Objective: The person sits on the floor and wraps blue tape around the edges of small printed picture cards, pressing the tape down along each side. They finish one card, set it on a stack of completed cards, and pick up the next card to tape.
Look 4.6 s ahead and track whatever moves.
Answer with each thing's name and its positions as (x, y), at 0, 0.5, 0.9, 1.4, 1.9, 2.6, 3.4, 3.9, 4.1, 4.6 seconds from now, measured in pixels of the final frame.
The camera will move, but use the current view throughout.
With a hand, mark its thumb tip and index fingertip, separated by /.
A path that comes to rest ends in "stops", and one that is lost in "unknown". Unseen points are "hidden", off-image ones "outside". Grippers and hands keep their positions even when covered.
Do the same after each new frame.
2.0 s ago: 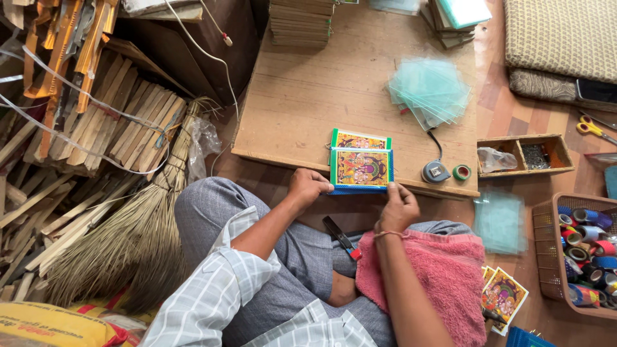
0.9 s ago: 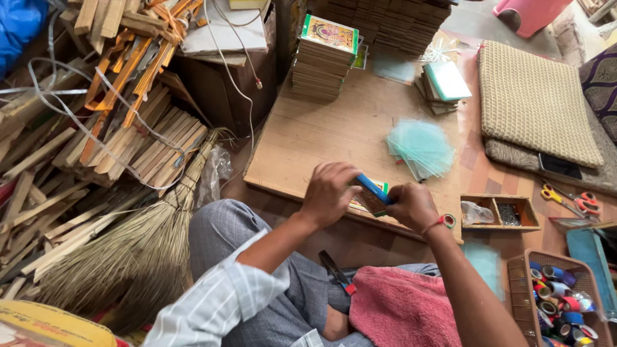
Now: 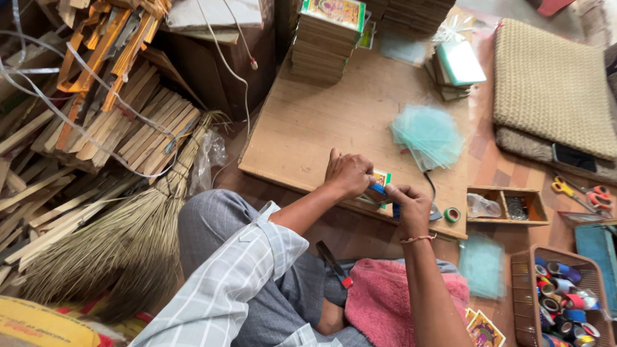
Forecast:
blue-edged picture card: (376, 193) (374, 187) (355, 178) (354, 181) (361, 183) (375, 190) (369, 181) (367, 182) (365, 181) (365, 196)
blue tape roll: (434, 214) (400, 197) (402, 195) (402, 198) hidden hidden hidden hidden hidden hidden
left hand: (374, 181)/(368, 179) (374, 176)/(370, 177) (344, 158)/(340, 161) (348, 161)/(345, 164) (352, 174)/(359, 161) (356, 181)/(367, 169) (391, 191)/(390, 190) (344, 166)/(345, 164) (346, 166)/(345, 165) (363, 255)/(362, 244)
right hand: (389, 187)/(390, 190) (368, 203)/(370, 184) (367, 195)/(370, 177) (366, 191)/(368, 178) (366, 183)/(366, 170) (394, 195)/(411, 182) (402, 191)/(403, 187) (399, 182)/(406, 174) (390, 184)/(392, 175) (381, 214)/(375, 213)

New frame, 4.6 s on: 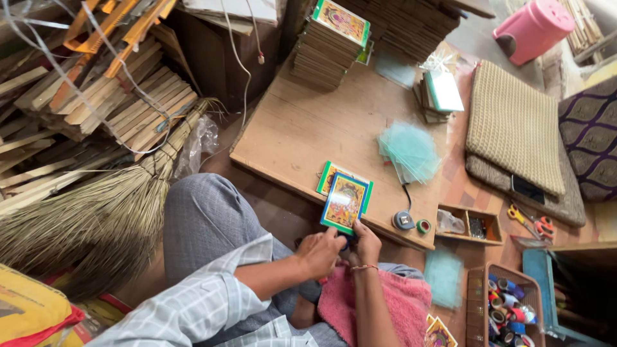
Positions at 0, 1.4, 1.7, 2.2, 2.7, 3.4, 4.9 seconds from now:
left hand: (338, 258)/(338, 247) (315, 221)/(314, 213) (320, 223)/(316, 216) (319, 220)/(315, 218) (319, 220)/(315, 218) (320, 219)/(315, 219) (324, 222)/(321, 225)
right hand: (358, 221)/(352, 220) (361, 228)/(358, 223) (351, 236)/(355, 230) (352, 234)/(354, 233) (352, 233)/(355, 232) (353, 233)/(355, 232) (359, 225)/(366, 223)

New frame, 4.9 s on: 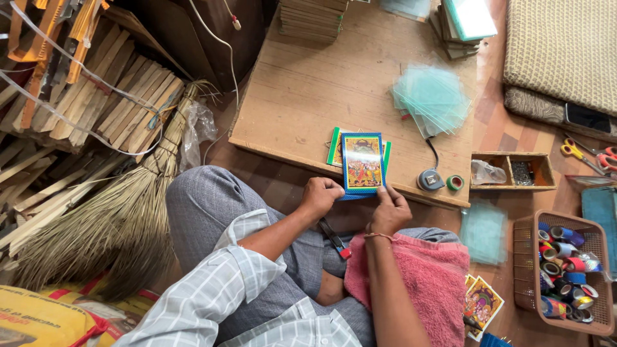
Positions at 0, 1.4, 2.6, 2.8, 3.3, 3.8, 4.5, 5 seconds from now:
blue-edged picture card: (363, 164) (369, 161) (369, 159) (369, 157) (370, 158) (384, 140) (376, 153) (370, 156)
blue tape roll: hidden hidden (322, 147) (317, 145) (304, 140) (289, 135) stops
black and red utility knife: (335, 239) (367, 217) (334, 229) stops
left hand: (342, 190)/(340, 192) (349, 189)/(350, 186) (325, 148)/(324, 138) (300, 135)/(298, 119) (319, 138)/(311, 123) (358, 146)/(355, 117) (366, 145)/(367, 142) (364, 142)/(363, 143)
right hand: (381, 187)/(388, 184) (366, 230)/(372, 214) (362, 198)/(367, 191) (352, 184)/(364, 174) (369, 190)/(365, 192) (398, 165)/(404, 163) (401, 149)/(399, 148) (396, 152)/(394, 151)

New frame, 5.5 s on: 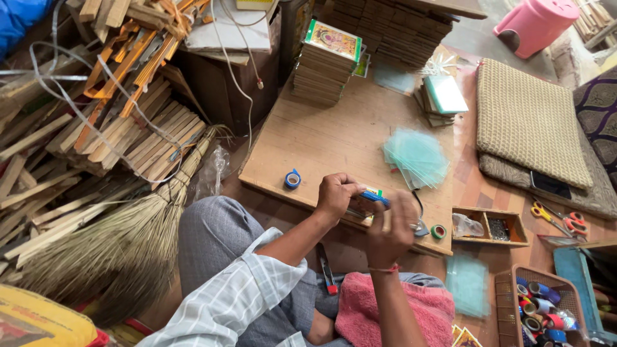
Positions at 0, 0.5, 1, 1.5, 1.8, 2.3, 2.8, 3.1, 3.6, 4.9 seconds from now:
blue-edged picture card: (369, 202) (361, 204) (364, 202) (363, 198) (374, 202) (378, 218) (356, 234) (348, 243) (344, 265) (353, 275)
left hand: (363, 185)/(359, 189) (356, 203)/(367, 190) (355, 196)/(360, 189) (359, 193)/(362, 186) (358, 228)/(368, 218) (347, 239)/(352, 225) (346, 221)/(347, 224) (345, 197)/(347, 210) (348, 220)/(345, 233) (345, 226)/(363, 241)
right hand: (381, 205)/(393, 197) (371, 205)/(369, 193) (367, 198)/(391, 191) (395, 192)/(388, 188) (407, 225)/(389, 215) (393, 246)/(393, 229) (375, 260)/(375, 242) (370, 265)/(366, 249) (377, 229)/(363, 238) (337, 307)/(373, 273)

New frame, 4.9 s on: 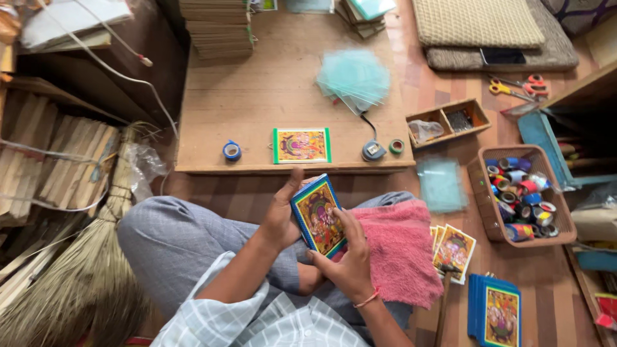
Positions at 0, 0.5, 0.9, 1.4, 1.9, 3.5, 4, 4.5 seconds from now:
blue-edged picture card: (321, 218) (406, 213) (493, 272) (511, 311) (511, 309) hidden hidden hidden
left hand: (292, 176)/(318, 183) (354, 204)/(354, 192) (429, 330)/(455, 297) (368, 249)/(368, 217) (358, 247)/(357, 216) outside/(192, 2) outside outside
right hand: (311, 253)/(335, 209) (378, 250)/(428, 228) (490, 281)/(459, 255) (479, 322)/(527, 298) (478, 319)/(528, 300) (371, 210)/(379, 202) unknown

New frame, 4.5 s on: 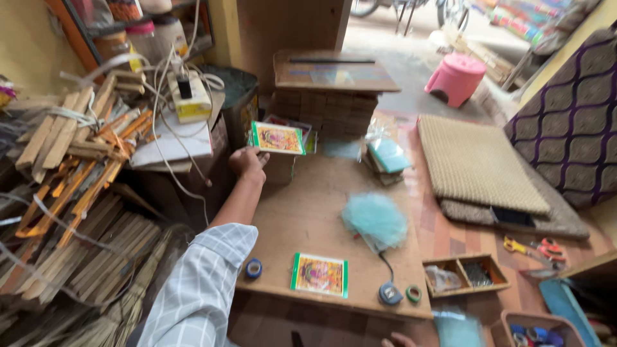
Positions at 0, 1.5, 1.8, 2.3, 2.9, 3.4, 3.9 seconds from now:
green-edged picture card: (278, 138) (324, 296) stops
clear glass sheet: hidden hidden (388, 232) (418, 263) outside outside outside
left hand: (257, 144)/(254, 139) (302, 298)/(303, 300) (308, 304)/(309, 306) (317, 290)/(324, 288) (328, 309)/(348, 288) (331, 314)/(363, 328) (319, 308)/(353, 322)
right hand: (383, 331)/(391, 323) (383, 219)/(421, 220) (403, 218)/(419, 222) (430, 259)/(429, 254) outside outside outside

